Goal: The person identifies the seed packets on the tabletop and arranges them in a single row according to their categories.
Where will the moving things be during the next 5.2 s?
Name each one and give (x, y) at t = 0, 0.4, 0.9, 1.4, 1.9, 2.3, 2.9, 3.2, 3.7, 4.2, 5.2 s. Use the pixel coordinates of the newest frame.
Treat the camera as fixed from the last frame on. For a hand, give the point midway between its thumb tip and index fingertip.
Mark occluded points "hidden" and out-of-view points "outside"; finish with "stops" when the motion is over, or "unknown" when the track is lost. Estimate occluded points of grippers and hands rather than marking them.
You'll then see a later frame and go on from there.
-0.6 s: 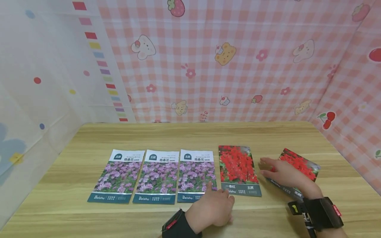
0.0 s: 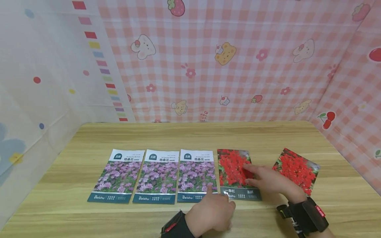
red flower seed packet: (294, 173) (294, 173) (294, 173) (294, 173) (293, 175) (293, 175) (293, 175) (293, 174) hidden hidden (256, 159)
left hand: (229, 214) (229, 216) (230, 218) (231, 215) (238, 208) (242, 206) (238, 191) (236, 192) (237, 191) (236, 189) (226, 171)
right hand: (240, 171) (239, 173) (238, 174) (254, 160) (291, 159) (297, 170) (299, 172) (300, 174) unknown

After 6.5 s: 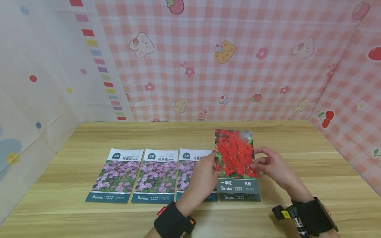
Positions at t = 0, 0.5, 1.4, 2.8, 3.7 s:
red flower seed packet: (236, 161) (232, 157) (239, 161) (270, 172) (274, 175)
left hand: (216, 161) (213, 158) (222, 161) (259, 189) (260, 192)
right hand: (248, 157) (246, 156) (253, 164) (281, 175) (285, 176)

